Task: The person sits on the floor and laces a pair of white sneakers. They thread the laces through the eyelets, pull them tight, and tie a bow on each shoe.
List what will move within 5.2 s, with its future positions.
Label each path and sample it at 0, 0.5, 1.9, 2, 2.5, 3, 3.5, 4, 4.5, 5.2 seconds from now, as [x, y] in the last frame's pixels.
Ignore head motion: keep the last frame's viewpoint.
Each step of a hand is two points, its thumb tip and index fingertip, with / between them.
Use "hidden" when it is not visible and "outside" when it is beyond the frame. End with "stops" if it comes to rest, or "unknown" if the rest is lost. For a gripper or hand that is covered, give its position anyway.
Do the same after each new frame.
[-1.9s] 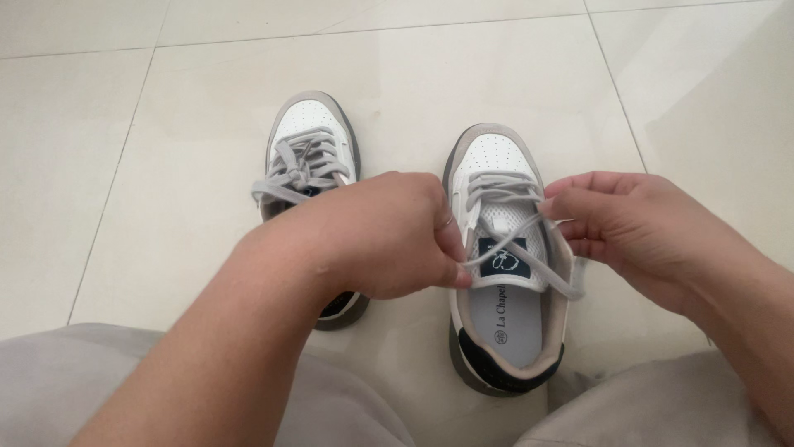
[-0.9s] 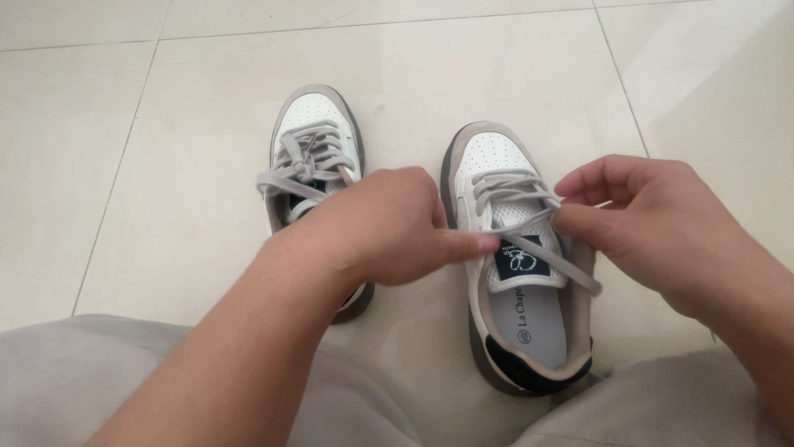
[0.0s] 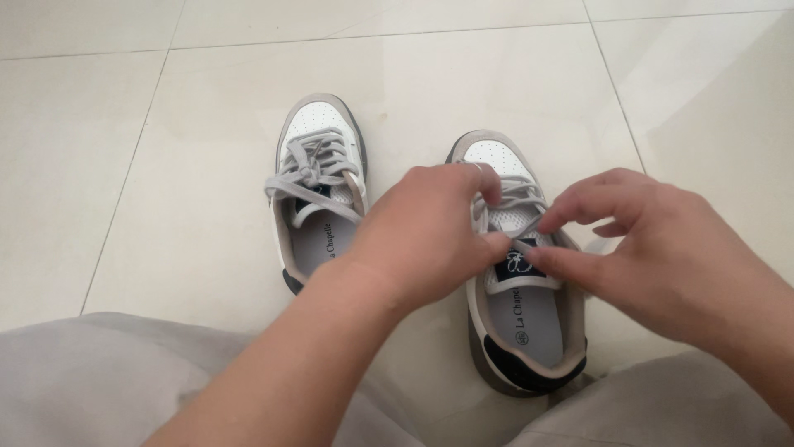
gray shoelace: [521, 223] [520, 221] [511, 208] [511, 208] [519, 210] [487, 190] [539, 183] [548, 184] [556, 162] [542, 199]
left hand: [498, 249]/[483, 210] [501, 211]/[492, 208] [435, 187]/[424, 195] [435, 181]/[423, 186] [423, 181]/[420, 187] [440, 165]/[439, 172] [322, 146]/[314, 152] [327, 152]/[315, 154] [522, 123]/[516, 142] [439, 206]/[443, 211]
right hand: [529, 255]/[549, 233] [551, 248]/[562, 234] [563, 241]/[571, 240] [563, 243]/[568, 246] [693, 187]/[688, 176] [478, 172]/[476, 158] [614, 106]/[623, 103] [654, 82]/[654, 80] [592, 85]/[598, 84] [672, 76]/[682, 64]

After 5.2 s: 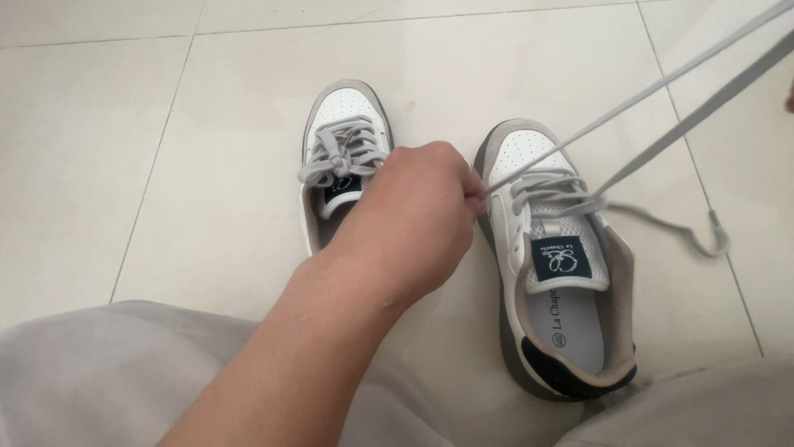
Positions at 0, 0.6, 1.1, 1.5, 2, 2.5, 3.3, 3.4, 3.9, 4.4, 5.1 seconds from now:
gray shoelace: [583, 192] [562, 188] [548, 186] [548, 186] [545, 188] [547, 193] [565, 209] [565, 210] [548, 203] [554, 203] [557, 208]
left hand: [475, 199]/[476, 203] [510, 196]/[506, 206] [520, 206]/[504, 199] [520, 222]/[505, 223] [528, 215]/[510, 230] [543, 220]/[518, 221] [531, 210]/[514, 216] [531, 210]/[513, 213] [551, 247]/[522, 229] [545, 243]/[508, 223] [527, 232]/[531, 202]
right hand: [736, 60]/[746, 47] [626, 126]/[632, 102] [557, 240]/[556, 224] [536, 247]/[542, 227] [542, 255]/[538, 226] [557, 253]/[546, 236] [744, 239]/[756, 229] [728, 239]/[737, 226] [599, 229]/[582, 208] [601, 243]/[603, 231] [583, 219]/[584, 184]

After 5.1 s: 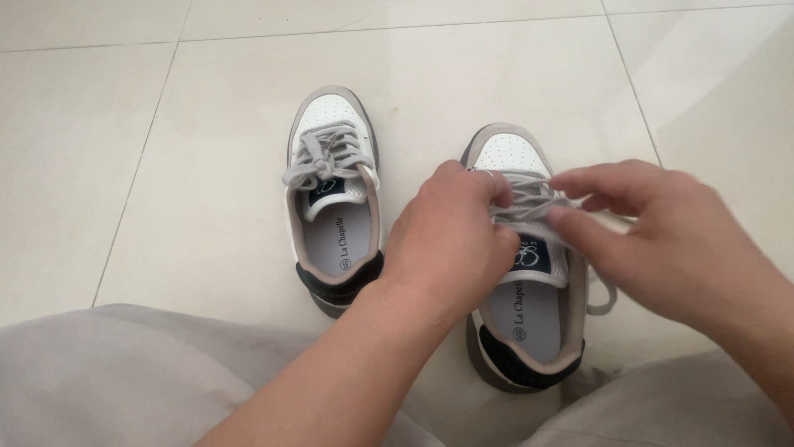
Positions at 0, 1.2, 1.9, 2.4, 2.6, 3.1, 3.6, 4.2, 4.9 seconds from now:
white sneaker: [525, 256] [525, 260] [529, 259] [525, 258] [526, 256] [524, 257] [518, 237] [518, 240] [524, 242]
gray shoelace: [531, 209] [538, 220] [534, 212] [534, 214] [542, 218] [539, 216] [525, 194] [535, 187] [626, 129]
left hand: [503, 232]/[506, 204] [515, 206]/[520, 205] [509, 215]/[506, 214] [505, 214]/[507, 216] [512, 224]/[511, 201] [493, 235]/[500, 190] [483, 215]/[481, 177] [512, 204]/[503, 169] [593, 145]/[581, 179]
right hand: [556, 219]/[557, 186] [546, 233]/[546, 207] [544, 224]/[549, 210] [539, 233]/[555, 212] [563, 250]/[564, 222] [605, 226]/[611, 233] [655, 199]/[653, 194] [747, 156]/[742, 156] [758, 119]/[765, 120]

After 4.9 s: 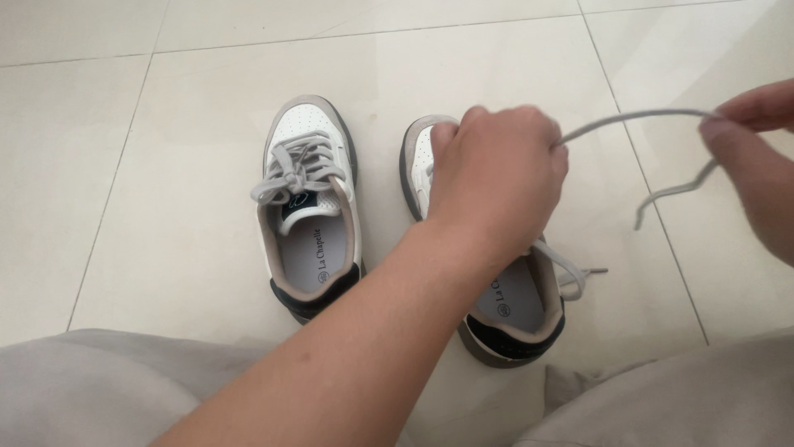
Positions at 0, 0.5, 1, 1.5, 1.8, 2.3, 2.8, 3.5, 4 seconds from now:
gray shoelace: [589, 130] [631, 148] [669, 101] [640, 142] [597, 147] [573, 164] [530, 198] [507, 174] [500, 175]
left hand: [556, 148]/[547, 182] [610, 87]/[602, 107] [652, 83]/[637, 104] [622, 65]/[613, 68] [553, 20]/[553, 49] [517, 11]/[517, 61] [510, 128]/[503, 71] [542, 207]/[522, 240] [517, 226]/[502, 204]
right hand: [714, 116]/[722, 117] [628, 174]/[636, 144] [636, 123]/[631, 120] [637, 126]/[638, 145] [604, 196]/[615, 208] [576, 248]/[586, 265] [576, 171]/[563, 180] [547, 161]/[546, 171] [533, 173]/[539, 183]

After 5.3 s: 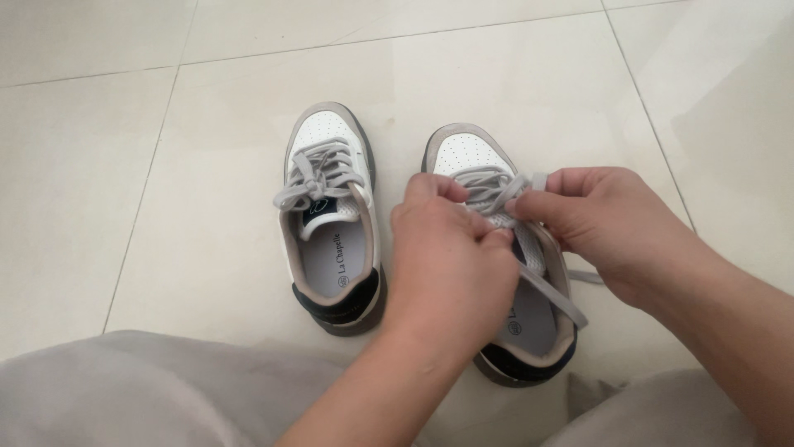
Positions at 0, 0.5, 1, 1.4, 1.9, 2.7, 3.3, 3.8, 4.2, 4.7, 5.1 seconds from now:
gray shoelace: [499, 195] [481, 215] [497, 204] [490, 211] [479, 216] [494, 212] [499, 199] [496, 204] [418, 176] [504, 194] [482, 192]
left hand: [501, 234]/[499, 255] [216, 252]/[199, 265] [488, 243]/[490, 215] [470, 241]/[467, 243] [452, 256]/[429, 269] [441, 218]/[440, 218] [332, 171]/[338, 163] [254, 167]/[262, 165] [275, 132]/[276, 125] [362, 210]/[362, 205] [430, 227]/[429, 239]
right hand: [515, 200]/[518, 213] [513, 201]/[515, 209] [521, 198]/[520, 205] [523, 201]/[527, 206] [527, 200]/[528, 206] [520, 280]/[525, 260] [667, 178]/[673, 174] [659, 207]/[639, 164] [433, 185]/[434, 173] [546, 82]/[550, 85] [470, 137]/[471, 101]

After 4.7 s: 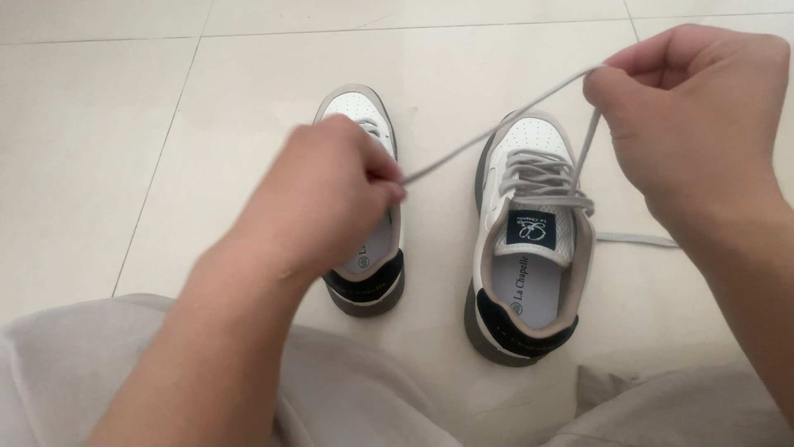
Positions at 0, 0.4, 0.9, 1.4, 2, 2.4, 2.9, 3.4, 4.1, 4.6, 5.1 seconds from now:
gray shoelace: [546, 180] [522, 178] [522, 180] [517, 179] [519, 181] [522, 181] [529, 185] [539, 200] [523, 177] [526, 186] [517, 179]
left hand: [405, 186]/[403, 183] [467, 208]/[464, 221] [478, 188]/[477, 187] [484, 189]/[477, 185] [491, 196]/[484, 192] [511, 207]/[496, 200] [516, 213]/[459, 157] [512, 218]/[445, 154] [480, 192]/[437, 152] [515, 212]/[482, 181] [499, 202]/[479, 190]
right hand: [598, 74]/[601, 77] [515, 123]/[519, 89] [515, 233]/[514, 218] [508, 229]/[509, 214] [509, 231]/[505, 214] [509, 226]/[506, 209] [538, 242]/[532, 235] [672, 274]/[676, 267] [527, 257]/[518, 220] [550, 248]/[534, 227] [520, 220]/[527, 227]

